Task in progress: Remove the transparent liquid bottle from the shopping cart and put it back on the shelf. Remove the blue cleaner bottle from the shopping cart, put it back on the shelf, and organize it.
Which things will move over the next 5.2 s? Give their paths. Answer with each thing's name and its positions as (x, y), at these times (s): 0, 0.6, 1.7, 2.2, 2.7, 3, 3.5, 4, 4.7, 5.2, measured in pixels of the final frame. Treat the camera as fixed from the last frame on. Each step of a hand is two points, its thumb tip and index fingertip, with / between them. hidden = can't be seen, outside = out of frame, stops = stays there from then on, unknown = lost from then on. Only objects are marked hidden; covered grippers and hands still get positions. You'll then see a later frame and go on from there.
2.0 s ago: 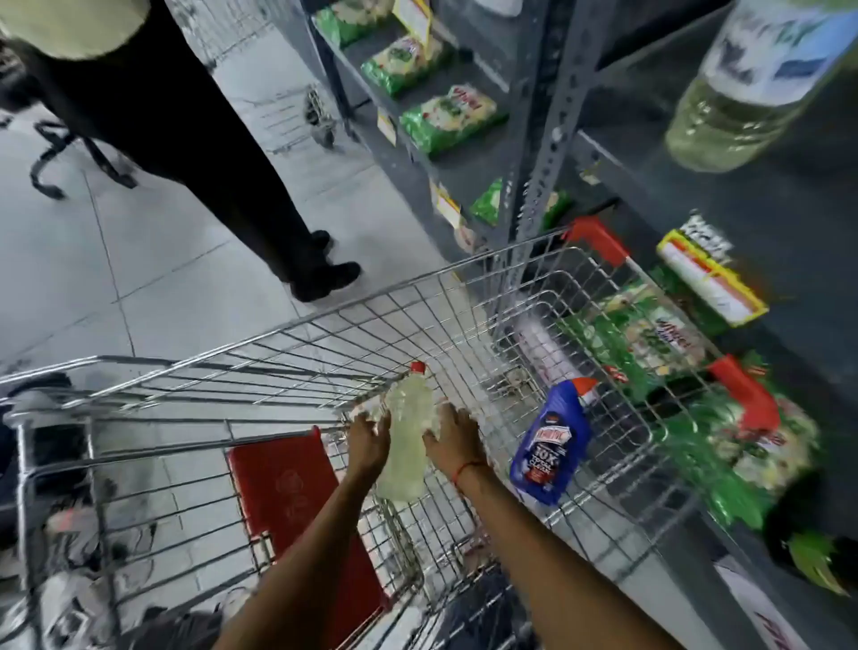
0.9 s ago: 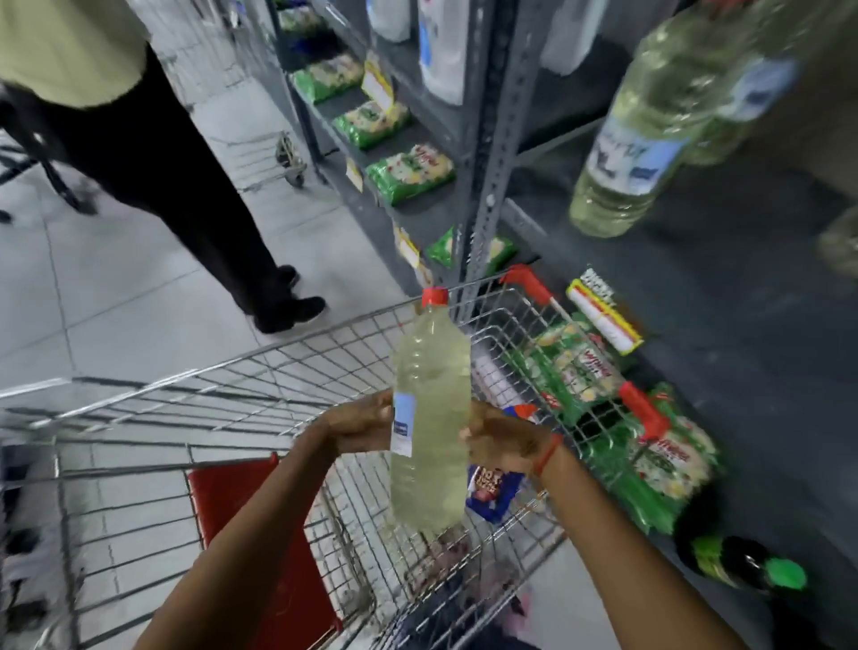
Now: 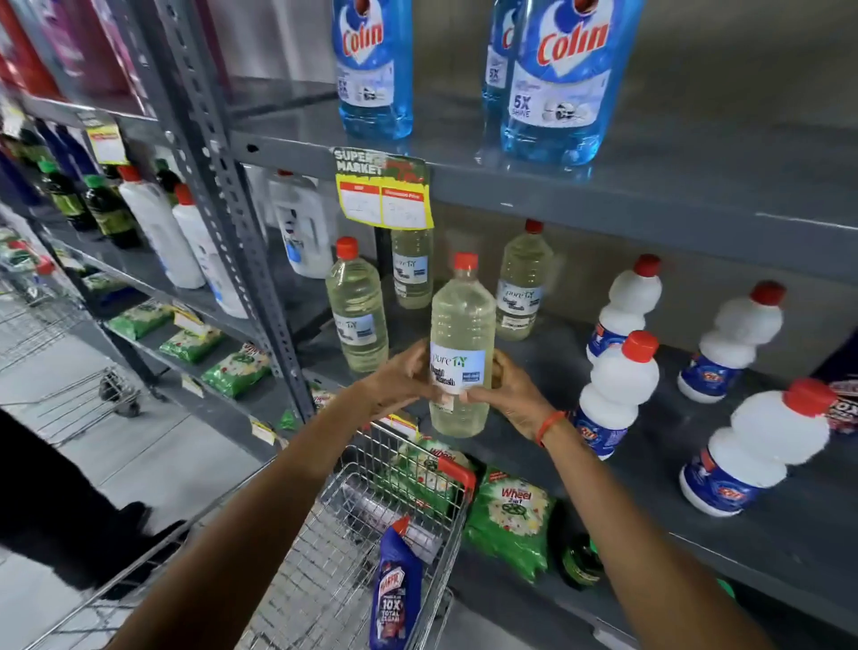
clear bottle of yellowish liquid with red cap: (461, 351) (477, 348) stops
blue Harpic cleaner bottle: (395, 587) (395, 587) (395, 587) (387, 586) (396, 589) (361, 547) (501, 443) outside outside outside
left hand: (442, 405)/(448, 351) (468, 404)/(450, 344) (452, 413)/(424, 346) (360, 558)/(352, 544) (371, 590)/(377, 582) (325, 550)/(332, 536) (462, 483)/(463, 454) outside outside outside
right hand: (463, 406)/(469, 361) (471, 394)/(482, 346) (460, 406)/(513, 373) (378, 535)/(373, 545) (377, 552)/(369, 566) (369, 573)/(378, 542) (528, 510)/(540, 469) outside outside outside

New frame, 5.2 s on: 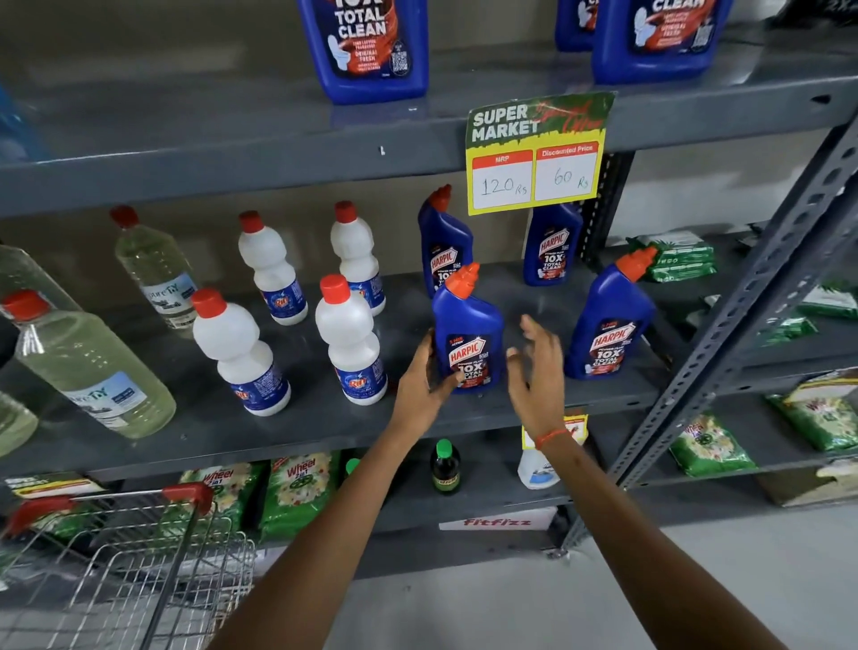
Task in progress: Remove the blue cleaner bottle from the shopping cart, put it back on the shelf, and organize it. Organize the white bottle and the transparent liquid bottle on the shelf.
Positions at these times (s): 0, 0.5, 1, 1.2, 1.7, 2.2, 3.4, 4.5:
blue Harpic cleaner bottle: (466, 335) (465, 333) (465, 337) (466, 336) (470, 335) (469, 334) (499, 348) (499, 348)
blue Harpic cleaner bottle: (611, 319) (611, 320) (613, 322) (614, 321) (616, 321) (619, 322) (303, 337) (303, 337)
white bottle with red cap and blue label: (239, 354) (239, 354) (239, 354) (239, 354) (239, 354) (239, 354) (259, 356) (242, 356)
white bottle with red cap and blue label: (350, 340) (350, 340) (350, 340) (350, 340) (350, 340) (350, 340) (375, 340) (354, 341)
left hand: (462, 376)/(438, 335) (480, 394)/(463, 363) (473, 395)/(461, 368) (474, 394)/(461, 367) (478, 394)/(463, 368) (477, 395)/(462, 369) (280, 406)/(256, 381) (120, 392)/(51, 363)
right hand: (512, 348)/(524, 318) (560, 366)/(640, 341) (566, 367)/(633, 341) (564, 367)/(631, 341) (566, 367)/(637, 342) (565, 367)/(640, 342) (339, 393)/(380, 364) (186, 369)/(230, 326)

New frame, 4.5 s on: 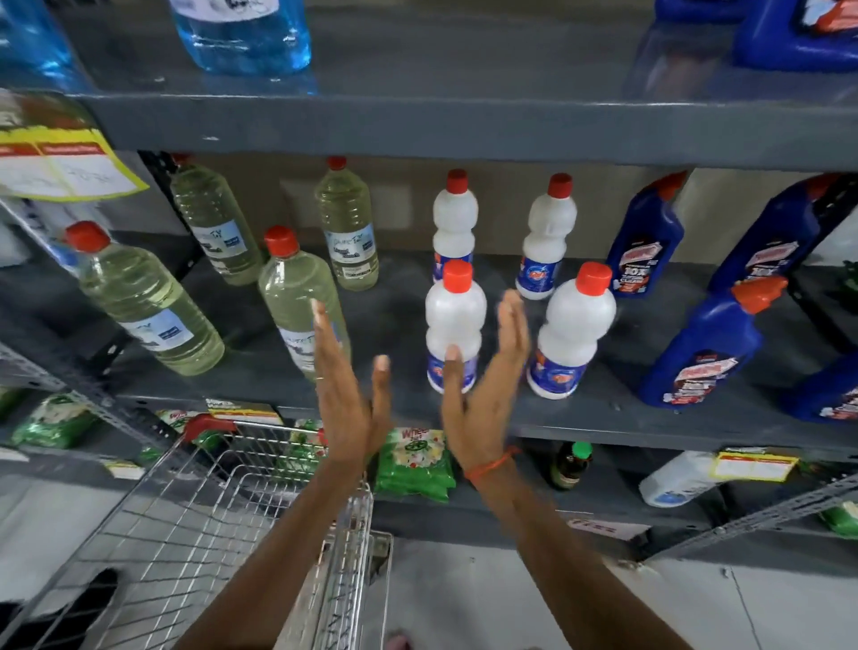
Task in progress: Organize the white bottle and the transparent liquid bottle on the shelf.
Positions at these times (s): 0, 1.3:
left hand: (385, 351)/(320, 309) (209, 354)/(168, 347)
right hand: (456, 341)/(505, 302) (296, 378)/(342, 328)

